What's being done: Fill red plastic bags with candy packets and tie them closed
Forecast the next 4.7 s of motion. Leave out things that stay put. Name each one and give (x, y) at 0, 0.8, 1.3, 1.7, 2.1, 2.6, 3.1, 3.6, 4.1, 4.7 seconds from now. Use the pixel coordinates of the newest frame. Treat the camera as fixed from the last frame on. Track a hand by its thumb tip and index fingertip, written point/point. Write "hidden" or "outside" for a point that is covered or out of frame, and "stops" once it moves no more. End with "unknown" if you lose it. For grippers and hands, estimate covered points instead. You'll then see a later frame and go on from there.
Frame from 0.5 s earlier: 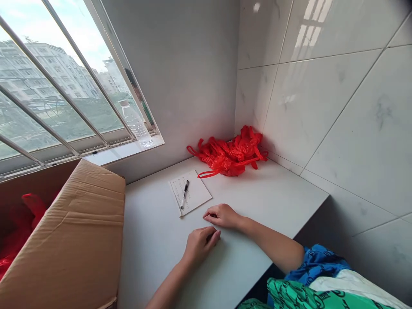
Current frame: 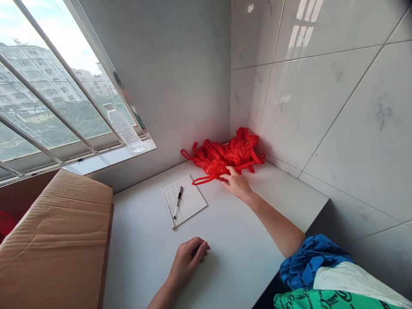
red plastic bag of candy: (220, 169) (196, 223) (192, 221) (196, 221) (194, 234) (192, 236) (187, 226) (185, 224) (187, 219) (187, 223)
left hand: (207, 243)/(209, 254) (189, 233)/(193, 226) (176, 228)/(190, 224) (176, 228)/(189, 222) (180, 226)/(188, 222) (178, 228)/(187, 225) (172, 228)/(178, 221) (162, 230)/(173, 219) (172, 225)/(181, 217) (161, 226)/(181, 218)
right hand: (222, 181)/(219, 178) (208, 204)/(206, 199) (200, 220)/(198, 216) (205, 213)/(202, 215) (190, 228)/(193, 224) (192, 223)/(190, 221) (198, 215)/(201, 212) (199, 212)/(197, 216) (198, 216)/(197, 216) (201, 215)/(200, 215)

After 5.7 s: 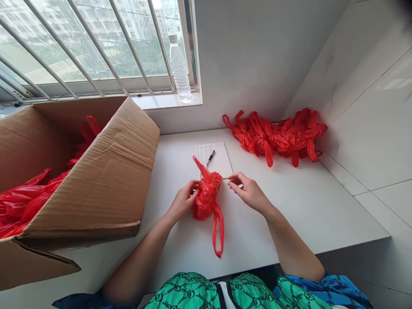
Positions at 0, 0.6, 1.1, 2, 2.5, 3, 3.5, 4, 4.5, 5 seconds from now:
red plastic bag of candy: (207, 196) (201, 211) (199, 211) (208, 195) (211, 193) (214, 195) (227, 192) (227, 191) (213, 194) (211, 188)
left hand: (202, 190)/(204, 185) (203, 201)/(201, 198) (198, 202)/(200, 203) (202, 183)/(205, 183) (196, 184)/(198, 171) (168, 196)/(171, 208) (221, 208)/(220, 196) (220, 216)/(217, 215) (203, 206)/(200, 186) (206, 193)/(205, 186)
right hand: (230, 184)/(227, 180) (211, 209)/(210, 195) (211, 203)/(211, 196) (221, 182)/(223, 182) (244, 183)/(245, 173) (263, 163)/(261, 172) (262, 161)/(254, 164) (270, 171)/(275, 163) (233, 199)/(226, 175) (219, 187)/(215, 185)

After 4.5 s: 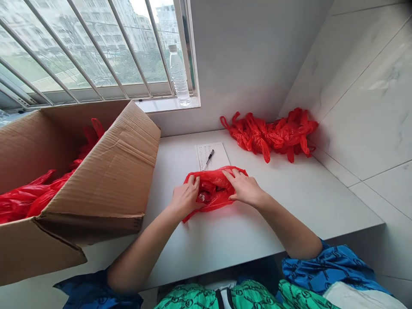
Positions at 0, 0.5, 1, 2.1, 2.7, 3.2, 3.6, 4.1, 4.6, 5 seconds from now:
red plastic bag of candy: (213, 190) (212, 184) (211, 186) (210, 191) (203, 203) (208, 194) (211, 192) (214, 191) stops
shiny red and gold candy packet: hidden (212, 184) (210, 168) (216, 171) (217, 182) (219, 192) (218, 194) hidden hidden hidden
dark red candy packet with white label: hidden hidden hidden (216, 186) (210, 182) (202, 198) hidden hidden hidden hidden
left hand: (203, 202)/(200, 183) (207, 190)/(205, 183) (206, 165)/(209, 166) (200, 197)/(201, 198) (205, 173)/(208, 170) (200, 192)/(202, 186) (213, 196)/(210, 192) (214, 199)/(214, 183) (217, 194)/(213, 196) (219, 183)/(215, 185)
right hand: (233, 194)/(225, 171) (219, 183)/(215, 181) (216, 173)/(214, 163) (226, 176)/(224, 172) (224, 184)/(219, 181) (224, 184)/(216, 183) (223, 185)/(217, 183) (226, 187)/(219, 180) (238, 192)/(233, 191) (219, 176)/(221, 180)

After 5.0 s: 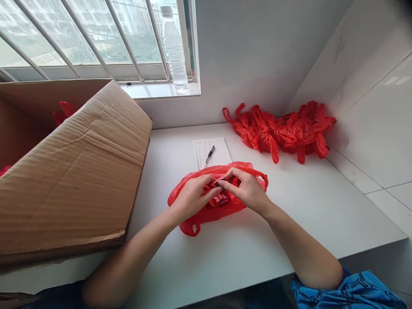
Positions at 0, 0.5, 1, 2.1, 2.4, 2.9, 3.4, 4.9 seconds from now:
small dark wrapped candy: (216, 183) (216, 181) (217, 180) (222, 177) (219, 184) (223, 198) hidden hidden
left hand: (221, 188)/(216, 190) (216, 179)/(212, 184) (215, 179)/(213, 177) (223, 199)/(219, 181) (221, 191)/(221, 172) (205, 197)/(202, 187) (178, 246)/(182, 234) (202, 153)/(214, 152)
right hand: (222, 180)/(223, 184) (221, 182)/(216, 180) (223, 179)/(219, 177) (230, 169)/(230, 180) (228, 171)/(231, 185) (235, 182)/(240, 198) (270, 178)/(274, 178) (215, 164)/(210, 168)

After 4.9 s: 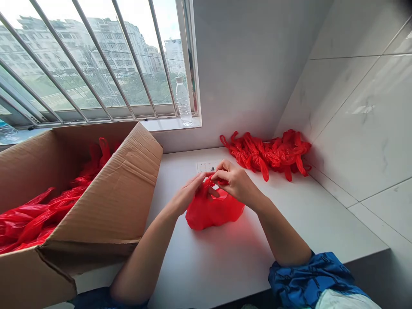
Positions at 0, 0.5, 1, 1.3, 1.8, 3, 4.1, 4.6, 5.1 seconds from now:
red plastic bag of candy: (214, 206) (213, 210) (215, 215) (216, 225) (219, 224) outside hidden hidden hidden
red plastic bag of candy: (284, 153) (284, 153) (284, 153) (284, 153) (284, 153) (284, 153) (284, 153) (284, 153) (293, 153)
left hand: (207, 174)/(215, 174) (191, 187)/(192, 182) (209, 216)/(204, 195) (223, 232)/(215, 206) (221, 231)/(216, 210) outside unknown
right hand: (216, 182)/(212, 185) (255, 224)/(260, 226) (230, 221)/(225, 190) (222, 230)/(216, 206) (222, 231)/(215, 210) (239, 218)/(238, 221) (233, 194)/(233, 205) (259, 147)/(259, 147) (292, 151)/(289, 145)

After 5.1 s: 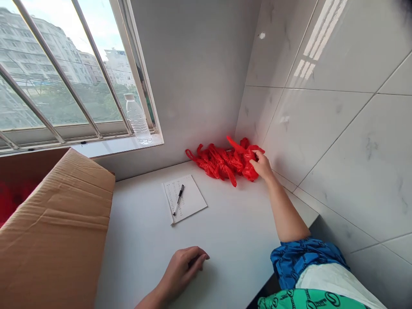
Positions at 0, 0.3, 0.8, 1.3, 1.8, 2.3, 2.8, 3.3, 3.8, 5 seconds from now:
red plastic bag of candy: (251, 161) (209, 203) (195, 230) (191, 228) (197, 229) (192, 229) (189, 230) (202, 226) (203, 224) (205, 231)
left hand: (204, 256)/(207, 264) (162, 226)/(162, 217) (188, 233)/(188, 231) (160, 227)/(162, 220) (177, 232)/(180, 233) (171, 230)/(173, 229) (167, 246)/(168, 254) (188, 249)/(193, 238) (190, 242)/(185, 249) (197, 237)/(196, 228)
right hand: (250, 160)/(247, 154) (224, 194)/(208, 189) (199, 222)/(200, 216) (212, 213)/(209, 209) (206, 217)/(204, 218) (208, 209)/(211, 215) (202, 227)/(202, 232) (216, 242)/(204, 216) (211, 229)/(210, 223) (211, 240)/(210, 230)

